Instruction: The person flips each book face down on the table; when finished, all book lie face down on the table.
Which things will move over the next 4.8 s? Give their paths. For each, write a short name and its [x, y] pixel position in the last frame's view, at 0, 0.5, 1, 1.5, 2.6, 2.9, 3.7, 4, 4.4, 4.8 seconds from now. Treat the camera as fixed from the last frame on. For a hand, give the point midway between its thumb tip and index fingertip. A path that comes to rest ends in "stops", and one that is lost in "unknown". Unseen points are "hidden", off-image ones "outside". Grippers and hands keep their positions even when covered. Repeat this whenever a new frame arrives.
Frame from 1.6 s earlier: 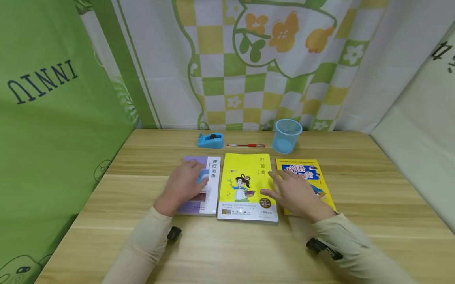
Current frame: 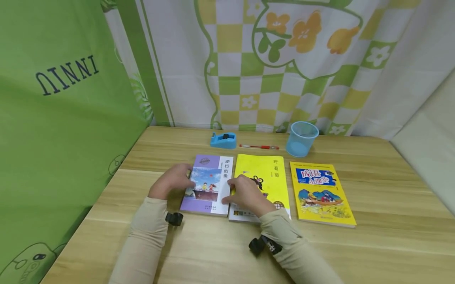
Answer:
purple book: [208, 184] [209, 183] [209, 183] [198, 186] [203, 185] [205, 184] [207, 179] [209, 177] [213, 175] [213, 175]
left hand: [198, 177] [199, 178] [199, 179] [213, 176] [196, 179] [199, 174] [196, 161] [200, 158] [209, 157] [207, 157]

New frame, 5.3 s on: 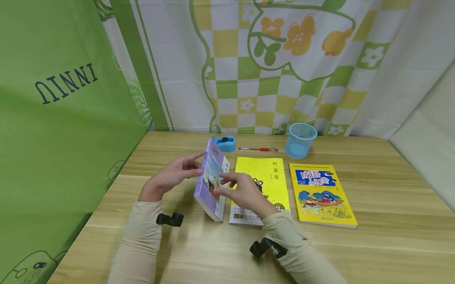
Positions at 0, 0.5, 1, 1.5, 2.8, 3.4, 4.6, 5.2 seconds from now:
purple book: [213, 178] [214, 178] [216, 178] [218, 178] [220, 178] [223, 178] [222, 178] [218, 178]
left hand: [208, 160] [209, 161] [213, 161] [217, 163] [221, 163] [224, 165] [225, 167] [223, 169]
right hand: [220, 183] [219, 178] [219, 171] [220, 172] [223, 172] stops

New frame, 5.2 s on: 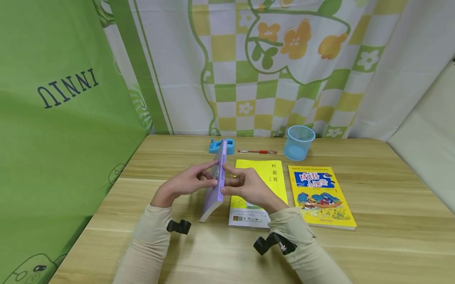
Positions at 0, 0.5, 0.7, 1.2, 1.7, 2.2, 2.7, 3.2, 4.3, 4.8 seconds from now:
purple book: [217, 180] [217, 181] [219, 181] [217, 182] [215, 182] [212, 184] [208, 185] stops
left hand: [221, 171] [225, 174] [225, 176] [222, 179] [219, 180] [216, 182] [212, 183] stops
right hand: [224, 175] [230, 178] [232, 179] [235, 181] [234, 183] [231, 187] [228, 191] [227, 196] [227, 203] [226, 200]

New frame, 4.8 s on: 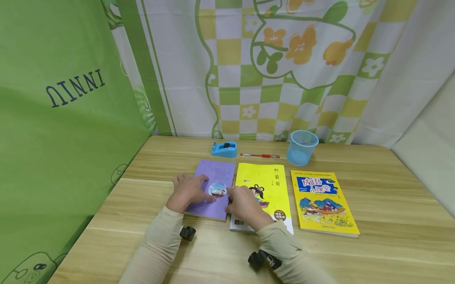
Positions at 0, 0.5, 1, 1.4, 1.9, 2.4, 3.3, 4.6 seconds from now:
left hand: [214, 188] [214, 188] [214, 187] [222, 179] [245, 182] [248, 182] [247, 189] [250, 194]
right hand: [228, 203] [228, 203] [231, 184] [252, 174] [292, 182] [294, 184] [289, 193] [287, 205]

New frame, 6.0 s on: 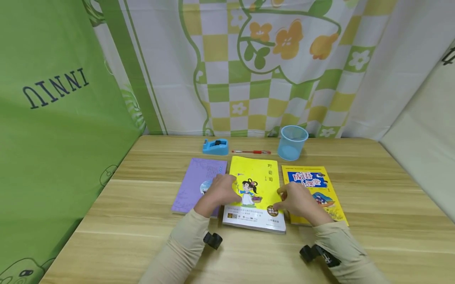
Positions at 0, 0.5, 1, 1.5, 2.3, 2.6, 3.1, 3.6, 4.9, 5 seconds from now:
left hand: [241, 190] [241, 187] [241, 184] [243, 181] [242, 179] [242, 179] [242, 179] [242, 177] [243, 175] [243, 173]
right hand: [278, 198] [278, 198] [276, 198] [276, 198] [275, 200] [274, 200] [272, 199] [266, 194] [258, 191] [258, 191]

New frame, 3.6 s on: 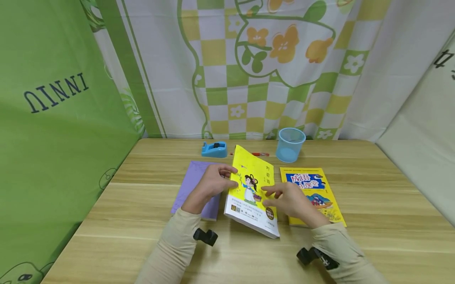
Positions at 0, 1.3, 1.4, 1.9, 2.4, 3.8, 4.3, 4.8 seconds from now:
left hand: [240, 179] [241, 176] [241, 175] [241, 170] [246, 172] [251, 169] stops
right hand: [265, 195] [256, 192] [256, 192] [257, 191] [257, 190] [255, 189] [255, 189] [258, 181]

